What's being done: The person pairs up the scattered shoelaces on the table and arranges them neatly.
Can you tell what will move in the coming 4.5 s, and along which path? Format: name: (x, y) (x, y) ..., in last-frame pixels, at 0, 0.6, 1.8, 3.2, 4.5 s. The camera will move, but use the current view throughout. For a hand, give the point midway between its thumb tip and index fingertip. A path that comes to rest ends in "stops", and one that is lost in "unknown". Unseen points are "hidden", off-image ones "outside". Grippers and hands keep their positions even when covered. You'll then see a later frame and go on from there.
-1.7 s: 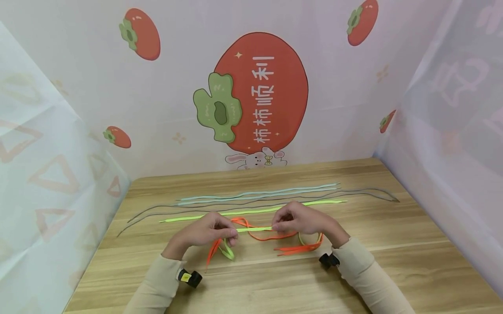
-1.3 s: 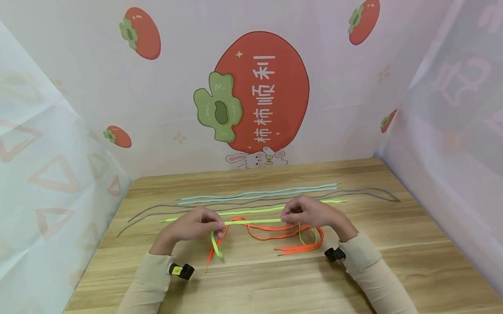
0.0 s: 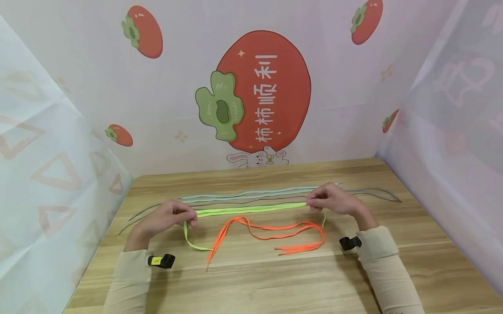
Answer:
left hand: (191, 220) (188, 220) (166, 218) (162, 226) (197, 215)
right hand: (305, 206) (321, 202) (340, 202) (343, 205) (325, 204)

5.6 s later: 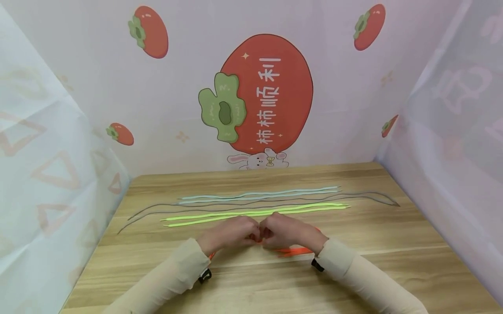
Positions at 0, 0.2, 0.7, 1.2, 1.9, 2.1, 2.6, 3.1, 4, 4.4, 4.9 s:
orange shoelace: (259, 242) (259, 243) (258, 250) (257, 253) (255, 244) (254, 243) (250, 241) (250, 236) (252, 226) (254, 221) (255, 221)
orange shoelace: hidden hidden (291, 252) (251, 262) stops
left hand: (253, 246) (254, 245) (245, 253) (229, 261) (203, 254) (197, 254) (180, 253) (166, 250) (152, 240) (156, 236) (157, 235)
right hand: (260, 243) (256, 245) (262, 257) (280, 256) (301, 246) (305, 244) (320, 237) (332, 230) (341, 218) (346, 215) (349, 216)

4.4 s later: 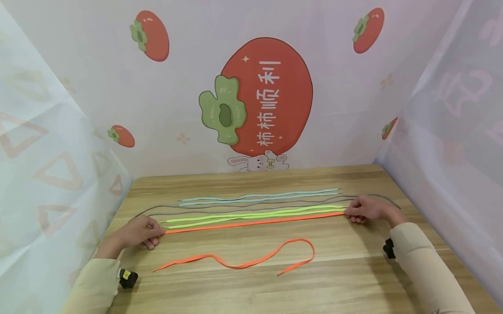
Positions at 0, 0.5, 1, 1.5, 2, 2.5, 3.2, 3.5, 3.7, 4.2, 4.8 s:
orange shoelace: (251, 263) (251, 263) (251, 263) (251, 263) (251, 263) (258, 259) (259, 248) stops
left hand: (156, 237) (158, 237) (156, 230) (203, 231) (242, 256) (248, 264) (255, 252) (253, 251) (253, 250) (245, 251) (236, 253)
right hand: (346, 217) (349, 218) (356, 212) (322, 216) (282, 241) (266, 257) (257, 258) (256, 256) (255, 255) (265, 256) (283, 256)

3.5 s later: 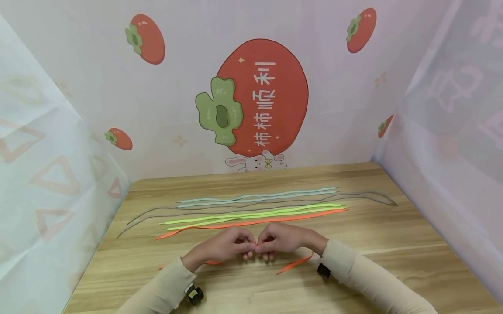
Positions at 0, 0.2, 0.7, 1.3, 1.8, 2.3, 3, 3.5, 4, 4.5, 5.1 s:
orange shoelace: (256, 247) (256, 246) (256, 247) (257, 248) (255, 247) (250, 247) (249, 244) (251, 240) (253, 238) (255, 231) (253, 226)
left hand: (252, 251) (251, 250) (244, 250) (235, 253) (226, 254) (220, 253) (214, 252) (195, 251) (170, 252) (154, 245) (153, 238)
right hand: (254, 255) (254, 254) (263, 255) (282, 254) (298, 251) (314, 247) (340, 237) (346, 234) (351, 229) (352, 224) (345, 216)

